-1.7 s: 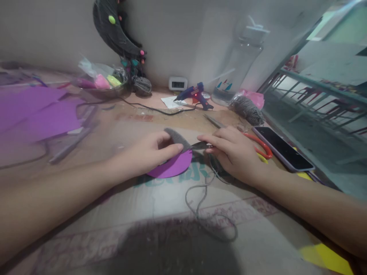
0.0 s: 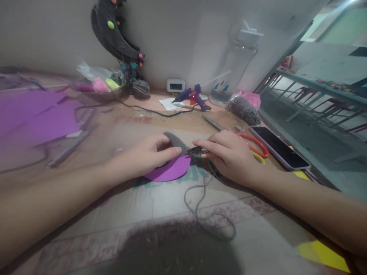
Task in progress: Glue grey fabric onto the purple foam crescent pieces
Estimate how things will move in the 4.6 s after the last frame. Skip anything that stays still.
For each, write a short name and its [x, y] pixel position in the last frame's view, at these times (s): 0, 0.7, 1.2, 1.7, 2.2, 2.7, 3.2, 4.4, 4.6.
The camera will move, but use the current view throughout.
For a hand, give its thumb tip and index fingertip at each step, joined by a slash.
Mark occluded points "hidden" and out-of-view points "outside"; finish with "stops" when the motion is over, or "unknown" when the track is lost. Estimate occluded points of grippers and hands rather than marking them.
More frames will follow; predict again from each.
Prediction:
purple foam crescent partly wrapped in grey yarn: [173, 164] [174, 165] [173, 165] [175, 160] [178, 160] [179, 163] [178, 160] [177, 151] [175, 152]
small pink-handled thread snips: [198, 151] [197, 151] [200, 134] [202, 138] stops
loose grey yarn strand: [201, 202] [201, 202] [201, 202] [201, 202] [201, 200] [201, 200] [202, 199] [202, 198] [208, 197]
left hand: [183, 150]/[178, 157] [184, 150]/[179, 157] [183, 149]/[175, 159] [184, 148]/[178, 157] [184, 150]/[182, 156] [184, 151]/[178, 160] [184, 148]/[182, 153] [179, 138]/[173, 146] [180, 139]/[175, 145]
right hand: [204, 151]/[194, 145] [203, 152]/[194, 146] [210, 137]/[199, 122] [208, 139]/[200, 137] [194, 160]/[187, 143] [196, 152]/[195, 157] [198, 152]/[196, 156] [202, 154]/[196, 154] [212, 140]/[205, 138]

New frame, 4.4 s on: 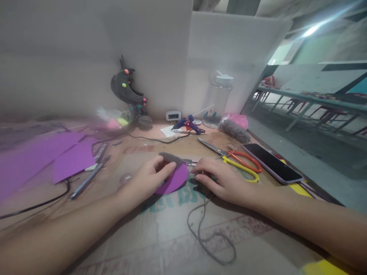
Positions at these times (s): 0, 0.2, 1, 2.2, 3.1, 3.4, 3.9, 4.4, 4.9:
purple foam crescent partly wrapped in grey yarn: [176, 175] [175, 176] [177, 178] [176, 175] [173, 167] stops
blue hot glue gun: [186, 122] [186, 122] [186, 122] [216, 130] [215, 162] stops
left hand: [177, 163]/[173, 171] [178, 164]/[174, 170] [179, 165]/[178, 169] [177, 165]/[177, 166] [171, 158]/[171, 161] stops
right hand: [197, 176]/[193, 176] [204, 162]/[200, 160] [208, 143]/[205, 137] [209, 141]/[208, 143] [208, 168]/[208, 169] [207, 169]/[210, 171] [207, 170]/[211, 171] stops

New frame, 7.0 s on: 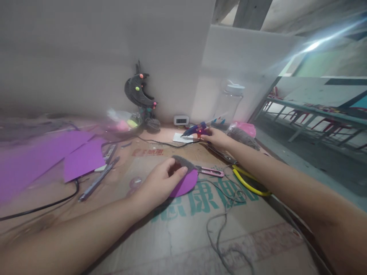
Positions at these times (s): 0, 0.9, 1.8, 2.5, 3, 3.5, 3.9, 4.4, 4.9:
purple foam crescent partly wrapped in grey yarn: [186, 177] [186, 179] [188, 187] [190, 185] [190, 180] [198, 171] [198, 169] [197, 168] [200, 172]
left hand: [187, 167]/[184, 171] [189, 168]/[188, 167] [192, 176]/[194, 175] [192, 175]/[194, 173] [191, 173]/[188, 175] [195, 177]/[191, 180] [188, 167]/[188, 174] [188, 167]/[189, 172] [189, 168]/[188, 175]
right hand: [201, 136]/[202, 133] [199, 182]/[193, 164] [202, 172]/[202, 174] [204, 169]/[200, 168] [198, 182]/[198, 180] [211, 178]/[210, 178] [201, 188]/[202, 179] [208, 164]/[206, 156] [207, 165]/[202, 162]

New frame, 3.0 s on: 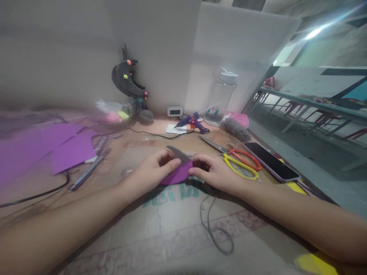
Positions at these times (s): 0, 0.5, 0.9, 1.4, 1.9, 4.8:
purple foam crescent partly wrapped in grey yarn: [180, 168] [188, 159] [188, 158] [187, 157] [190, 160] [189, 160]
right hand: [188, 170]/[188, 168] [200, 166]/[199, 165] [190, 175]/[191, 167] [198, 152]/[196, 145] [197, 153]/[193, 151] unknown

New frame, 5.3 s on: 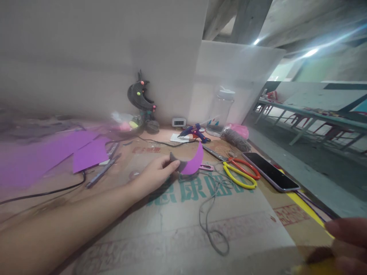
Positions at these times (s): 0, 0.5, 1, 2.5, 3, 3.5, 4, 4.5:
purple foam crescent partly wrapped in grey yarn: [190, 166] [190, 166] [191, 166] [185, 158] [183, 160] stops
blue hot glue gun: [193, 131] [193, 131] [193, 131] [226, 128] [215, 162] [209, 173] stops
left hand: [181, 161]/[179, 170] [181, 161]/[179, 170] [181, 162]/[179, 170] [175, 153]/[173, 163] [175, 153]/[170, 163] [175, 156]/[169, 164] stops

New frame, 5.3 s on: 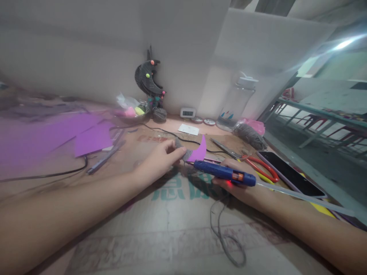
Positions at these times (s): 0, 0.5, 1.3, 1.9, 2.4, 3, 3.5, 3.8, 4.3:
purple foam crescent partly wrapped in grey yarn: [194, 154] [195, 155] [193, 156] [194, 157] [194, 159] [198, 161] [199, 161] stops
blue hot glue gun: [224, 172] [225, 169] [227, 165] [226, 163] [225, 160] [234, 144] [235, 133] [216, 117] [205, 121]
right hand: [212, 179]/[221, 179] [214, 174]/[220, 176] [218, 170]/[224, 172] [219, 168]/[224, 171] [217, 165]/[220, 166] [229, 147]/[224, 156] [231, 138]/[228, 140] [215, 122]/[214, 122] [206, 126]/[206, 127]

